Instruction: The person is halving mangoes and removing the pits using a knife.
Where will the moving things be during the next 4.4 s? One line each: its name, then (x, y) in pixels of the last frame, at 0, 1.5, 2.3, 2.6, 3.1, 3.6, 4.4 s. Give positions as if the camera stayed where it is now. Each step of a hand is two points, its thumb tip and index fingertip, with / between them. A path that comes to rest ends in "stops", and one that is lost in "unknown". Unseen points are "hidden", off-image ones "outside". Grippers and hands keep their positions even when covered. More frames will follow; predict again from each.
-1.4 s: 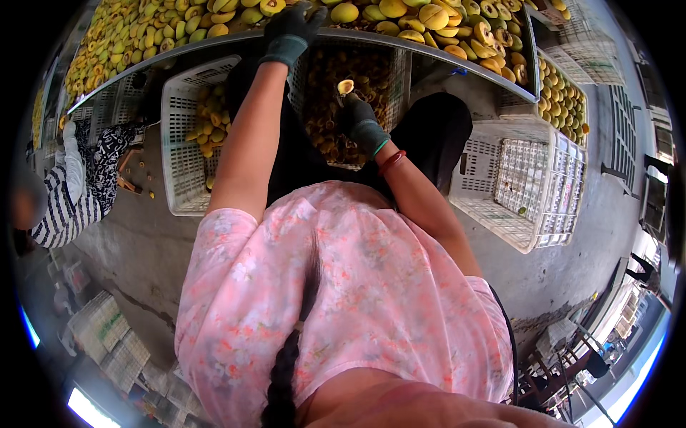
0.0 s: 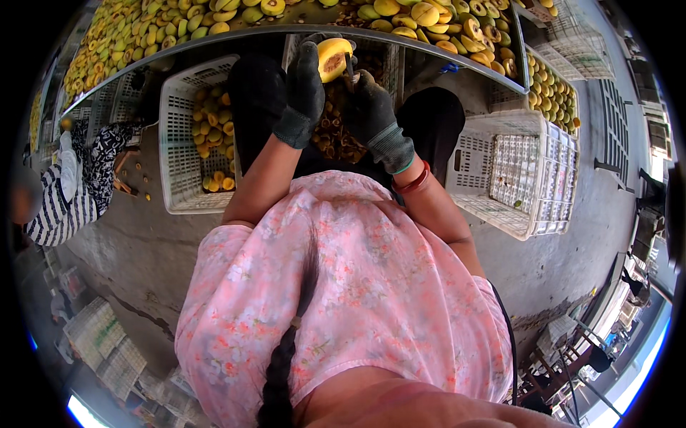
pitting knife: (349, 68) (334, 104) (314, 84) (330, 85) (352, 95) (379, 79) (411, 69)
yellow mango half: (334, 59) (337, 80) (300, 63) (320, 65) (213, 58) hidden hidden
mango pit: (333, 64) hidden (318, 75) hidden hidden hidden hidden
left hand: (307, 44)/(336, 40) (315, 59)/(348, 65) (269, 46)/(296, 48) (290, 46)/(325, 50) (202, 55)/(203, 50) (355, 13)/outside (382, 22)/outside
right hand: (337, 92)/(344, 86) (330, 111)/(319, 114) (310, 108)/(313, 89) (318, 111)/(319, 87) (341, 108)/(352, 99) (369, 91)/(378, 89) (396, 79)/(398, 78)

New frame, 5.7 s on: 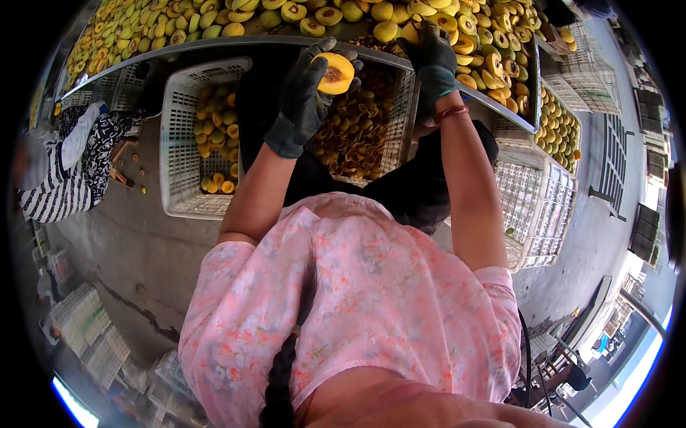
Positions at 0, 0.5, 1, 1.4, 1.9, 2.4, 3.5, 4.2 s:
pitting knife: hidden (382, 75) (359, 98) (359, 111) (352, 114) (358, 130) (373, 121) (372, 114)
yellow mango half: (333, 73) (327, 76) (347, 91) (354, 98) (361, 92) (356, 102) hidden hidden
yellow mango half: hidden (413, 43) (413, 43) (413, 43) (413, 43) (413, 43) (405, 37) (349, 69)
left hand: (323, 61)/(335, 44) (320, 65)/(331, 54) (337, 85)/(349, 66) (348, 91)/(359, 73) (350, 96)/(359, 71) (338, 90)/(356, 79) (409, 51)/(407, 26) (347, 66)/(346, 59)
right hand: (401, 41)/(424, 26) (370, 94)/(372, 92) (349, 121)/(351, 114) (346, 130)/(345, 127) (339, 119)/(334, 110) (346, 150)/(345, 151) (363, 134)/(368, 138) (361, 133)/(368, 128)

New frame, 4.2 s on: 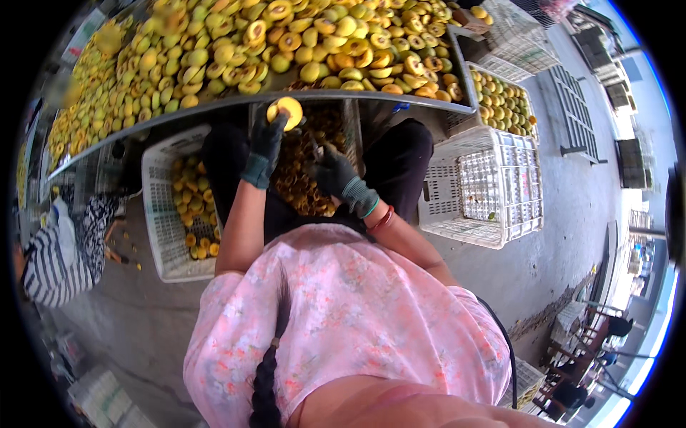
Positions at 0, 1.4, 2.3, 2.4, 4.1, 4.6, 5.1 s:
pitting knife: (316, 147) (311, 141) (300, 165) (300, 165) (315, 142) (313, 135) (303, 135)
yellow mango half: (285, 113) (295, 131) (300, 147) (300, 148) hidden hidden hidden
yellow mango half: hidden hidden hidden hidden hidden (273, 78) (281, 113)
left hand: (282, 111)/(282, 106) (300, 137)/(291, 116) (282, 122)/(308, 131) (284, 122)/(309, 132) (269, 74)/(254, 70) (274, 75)/(261, 70) (260, 109)/(276, 101)
right hand: (311, 165)/(316, 160) (303, 161)/(303, 155) (295, 185)/(289, 185) (294, 186)/(289, 185) (310, 165)/(309, 163) (310, 145)/(310, 146) (300, 149)/(307, 146)

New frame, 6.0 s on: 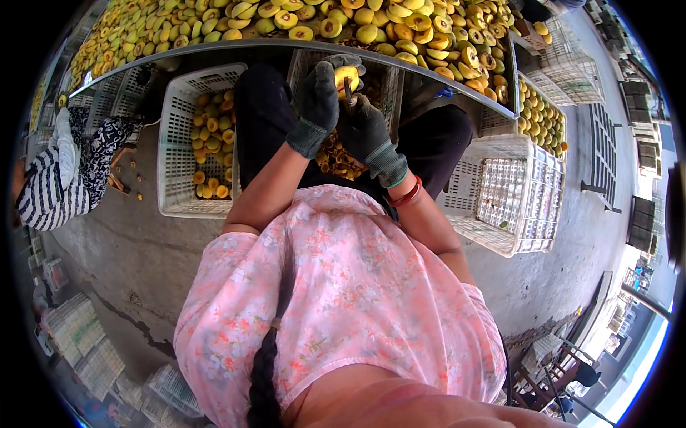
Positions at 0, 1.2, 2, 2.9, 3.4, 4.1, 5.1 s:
pitting knife: (348, 94) (338, 113) (339, 104) (357, 105) (346, 85) (339, 98) (335, 112)
yellow mango half: (345, 80) (343, 93) (197, 106) hidden hidden hidden hidden
yellow mango half: hidden hidden hidden (337, 25) (326, 64) (338, 80) (338, 91)
left hand: (322, 62)/(353, 62) (327, 70)/(357, 82) (233, 45)/(216, 41) (340, 22)/(326, 13) (314, 53)/(331, 47) (313, 59)/(346, 64) (321, 58)/(352, 82)
right hand: (339, 115)/(340, 108) (325, 128)/(322, 124) (331, 123)/(332, 123) (348, 112)/(351, 113) (338, 102)/(348, 100) (331, 117)/(328, 108) (324, 128)/(322, 128)

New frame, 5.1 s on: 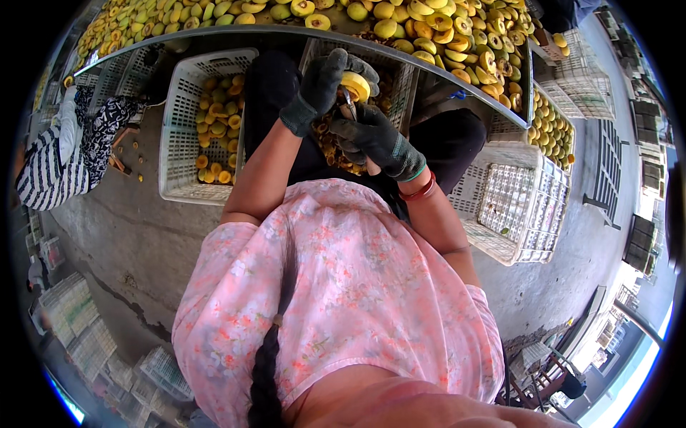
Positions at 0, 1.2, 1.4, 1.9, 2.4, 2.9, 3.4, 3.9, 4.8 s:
pitting knife: (350, 108) (363, 93) (362, 91) (360, 76) (361, 83) (355, 99) (347, 102) (359, 84) (365, 74)
yellow mango half: (317, 21) (324, 24) (334, 20) (350, 62) (361, 67) (358, 78) (344, 66) (247, 20) hidden
mango pit: hidden hidden hidden (348, 65) (345, 73) (342, 81) (338, 90) (346, 88) hidden
left hand: (340, 51)/(370, 78) (327, 25)/(307, 18) (333, 23)/(320, 10) (331, 46)/(351, 43) (342, 52)/(367, 51) (340, 55)/(367, 65) (320, 38)/(349, 51) (266, 18)/(248, 17) (342, 28)/(341, 17)
right hand: (337, 124)/(335, 123) (350, 103)/(349, 105) (349, 102)/(350, 105) (349, 98)/(353, 94) (348, 105)/(346, 95) (344, 119)/(337, 115) (338, 122)/(341, 123) (346, 96)/(349, 101) (356, 91)/(362, 90)

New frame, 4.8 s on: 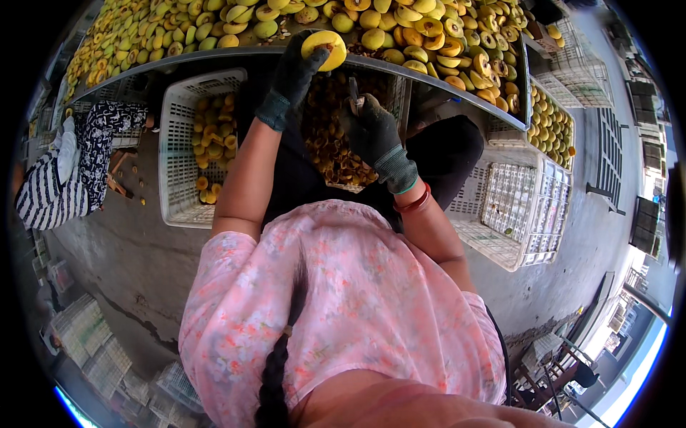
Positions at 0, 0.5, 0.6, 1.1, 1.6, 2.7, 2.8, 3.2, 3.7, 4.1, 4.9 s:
pitting knife: (354, 95) (362, 102) (363, 104) (364, 102) (356, 107) (347, 137) (343, 137) (334, 127) (339, 116) (349, 109) (357, 114)
yellow mango half: (324, 50) (345, 87) (347, 90) (355, 92) (358, 91) (353, 113) (352, 115) (340, 105) hidden hidden hidden
left hand: (325, 48)/(324, 35) (343, 87)/(345, 61) (338, 87)/(347, 63) (338, 82)/(356, 70) (340, 85)/(358, 71) (346, 92)/(368, 99) (348, 94)/(367, 103) (316, 75)/(346, 83) (199, 84)/(185, 80) (272, 12)/(256, 6) (306, 29)/(296, 16)
right hand: (346, 114)/(352, 112) (348, 124)/(357, 117) (350, 125)/(357, 117) (351, 128)/(351, 122) (342, 131)/(345, 121) (332, 153)/(335, 156) (331, 156)/(334, 158) (321, 158)/(320, 156) (324, 125)/(327, 127) (337, 119)/(337, 120) (345, 122)/(345, 116)

